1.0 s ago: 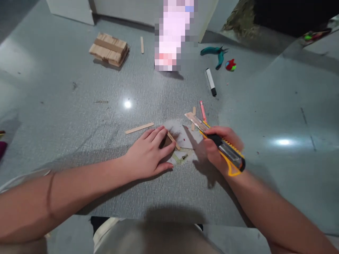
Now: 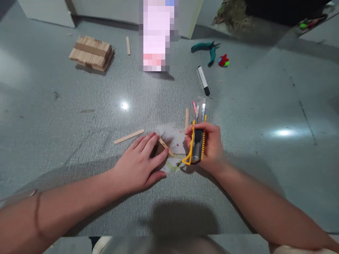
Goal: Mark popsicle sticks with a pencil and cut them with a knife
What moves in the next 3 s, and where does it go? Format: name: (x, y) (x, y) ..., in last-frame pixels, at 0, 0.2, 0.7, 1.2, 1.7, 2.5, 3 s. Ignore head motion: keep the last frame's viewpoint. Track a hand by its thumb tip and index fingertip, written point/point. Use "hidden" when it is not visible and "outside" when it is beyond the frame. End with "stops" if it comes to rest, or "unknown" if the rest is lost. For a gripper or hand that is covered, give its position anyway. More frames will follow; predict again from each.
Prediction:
yellow and black utility knife: (198, 135) (196, 132) (196, 133) (195, 136) (192, 136) (180, 152) (174, 157)
left hand: (162, 172)/(167, 149) (162, 172)/(166, 149) (161, 172)/(167, 150) (162, 171)/(167, 149) (162, 172)/(167, 150) (159, 154)/(158, 131) (161, 149)/(157, 146)
right hand: (183, 141)/(191, 130) (198, 142)/(196, 126) (193, 132)/(194, 133) (190, 139)/(191, 136) (189, 140)/(184, 132) (180, 158)/(173, 157) (176, 162)/(164, 163)

